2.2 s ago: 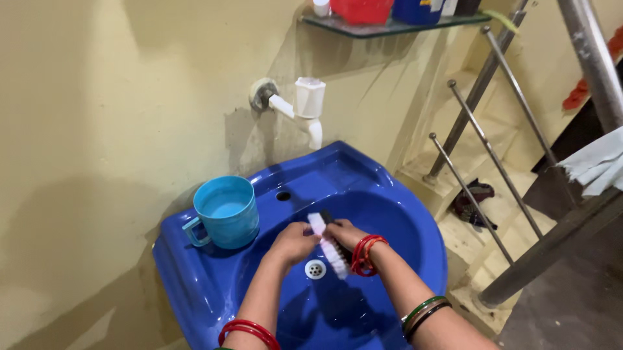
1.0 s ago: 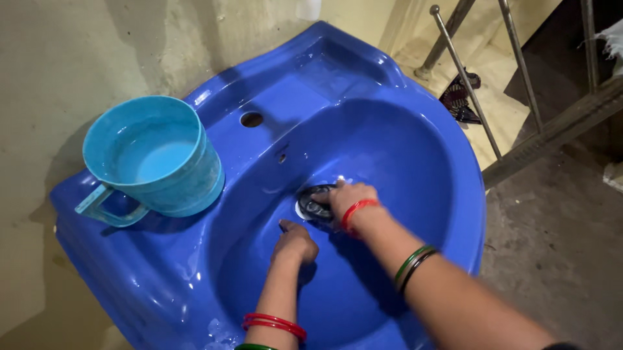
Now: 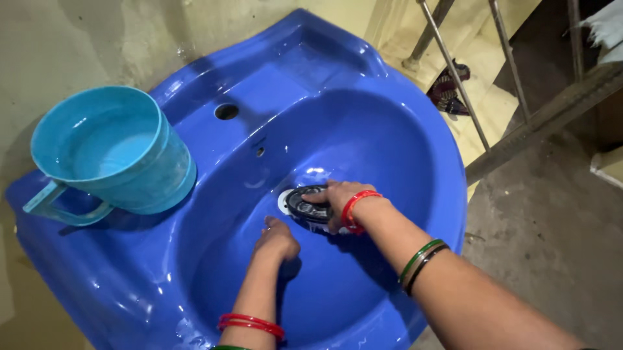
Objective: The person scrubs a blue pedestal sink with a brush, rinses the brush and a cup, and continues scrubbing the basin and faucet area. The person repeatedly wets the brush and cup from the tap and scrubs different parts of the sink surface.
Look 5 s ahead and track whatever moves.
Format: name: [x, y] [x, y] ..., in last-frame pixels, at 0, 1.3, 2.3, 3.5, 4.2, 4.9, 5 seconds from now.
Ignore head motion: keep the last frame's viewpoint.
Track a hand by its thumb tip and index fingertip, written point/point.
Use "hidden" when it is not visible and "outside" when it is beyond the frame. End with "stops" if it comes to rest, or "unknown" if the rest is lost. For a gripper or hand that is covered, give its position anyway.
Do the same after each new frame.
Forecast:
black scrub brush with white and red bristles: [314, 206] [314, 310] [331, 304] [416, 228] [426, 200] [416, 233] [417, 225]
left hand: [289, 249]/[263, 215] [276, 289]/[250, 269] [313, 324]/[300, 274] [371, 311]/[328, 274] [395, 307]/[350, 270] [386, 305]/[339, 267] [390, 307]/[342, 268]
right hand: [336, 236]/[304, 197] [315, 348]/[302, 271] outside/[347, 278] [416, 271]/[415, 214] [433, 242]/[426, 189] [432, 275]/[415, 218] [432, 266]/[416, 213]

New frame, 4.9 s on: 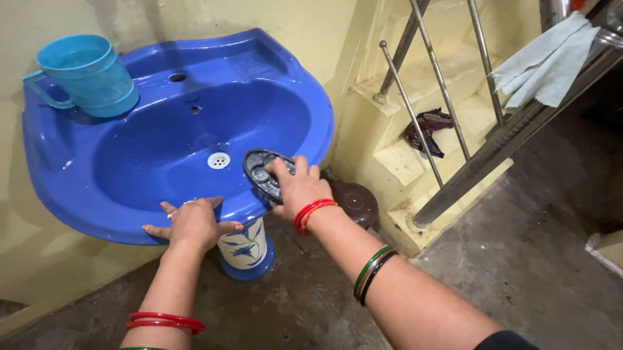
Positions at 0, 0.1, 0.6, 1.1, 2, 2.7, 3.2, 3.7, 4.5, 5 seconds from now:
black scrub brush with white and red bristles: [269, 176] [273, 172] [289, 156] [314, 137] [274, 180] [238, 204] [218, 207] [213, 205] [244, 106] [213, 67]
left hand: [242, 230]/[220, 199] [242, 232]/[222, 200] [281, 215]/[257, 194] [319, 184]/[303, 167] [253, 171]/[247, 170] [206, 181]/[194, 180] [187, 190]/[191, 190] [185, 199]/[196, 192] [164, 81]/[163, 68] [155, 49]/[147, 37]
right hand: [276, 211]/[270, 165] [280, 207]/[274, 163] [285, 182]/[291, 145] [321, 167]/[318, 126] [278, 186]/[286, 179] [237, 207]/[242, 198] [210, 212]/[217, 205] [196, 211]/[206, 206] [229, 113]/[238, 95] [204, 65]/[216, 59]

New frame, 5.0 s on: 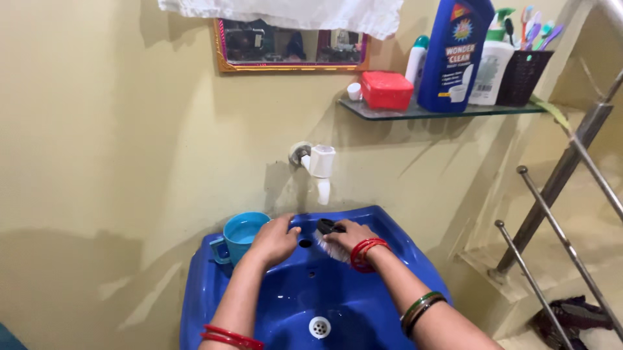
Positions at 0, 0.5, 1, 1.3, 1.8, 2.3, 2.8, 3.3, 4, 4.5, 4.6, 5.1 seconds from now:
black scrub brush with white and red bristles: [334, 239] [323, 241] [302, 247] [321, 232] [358, 228] [377, 234] [369, 223] [363, 229] [405, 217] [393, 211] [400, 217] [426, 250]
left hand: [298, 231]/[293, 219] [301, 234]/[297, 224] [308, 228]/[302, 234] [312, 235]/[304, 244] [342, 258]/[325, 247] [353, 271]/[340, 254] [332, 275]/[341, 256] [331, 283]/[339, 259] [386, 265]/[370, 247] [406, 270]/[381, 252] [403, 272]/[377, 250] [398, 297]/[388, 269]
right hand: [328, 240]/[337, 231] [318, 263]/[332, 248] [292, 271]/[304, 250] [325, 264]/[329, 237] [361, 260]/[362, 232] [381, 269]/[383, 244] [372, 256]/[374, 228] [362, 264]/[361, 235] [393, 247]/[402, 224] [382, 232]/[385, 212] [385, 232]/[386, 219] [401, 275]/[419, 249]

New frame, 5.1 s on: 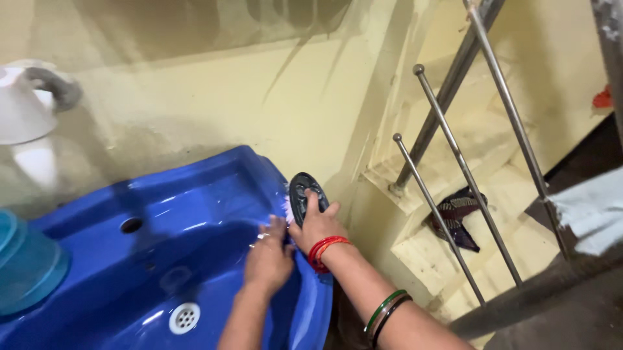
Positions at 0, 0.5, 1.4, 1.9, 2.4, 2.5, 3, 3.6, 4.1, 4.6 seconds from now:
black scrub brush with white and red bristles: [305, 201] [312, 258] outside outside outside outside [41, 282] [46, 241] [46, 241] hidden
light blue plastic mug: [27, 264] [27, 264] [27, 264] [27, 264] [52, 235] [70, 229] [152, 221] [231, 181] [304, 157] [317, 161]
left hand: [290, 248]/[277, 216] outside/[283, 336] outside outside outside [17, 296]/outside [121, 240]/[109, 215] [211, 180]/[216, 171] [265, 162]/[266, 156] [274, 189]/[273, 167]
right hand: [290, 224]/[311, 186] [307, 290]/[314, 238] outside/[153, 330] [12, 292]/[49, 260] [32, 259]/[78, 242] [50, 245]/[96, 228] [139, 230]/[179, 211] [205, 179]/[249, 159] [282, 155]/[314, 133] [305, 175]/[324, 155]

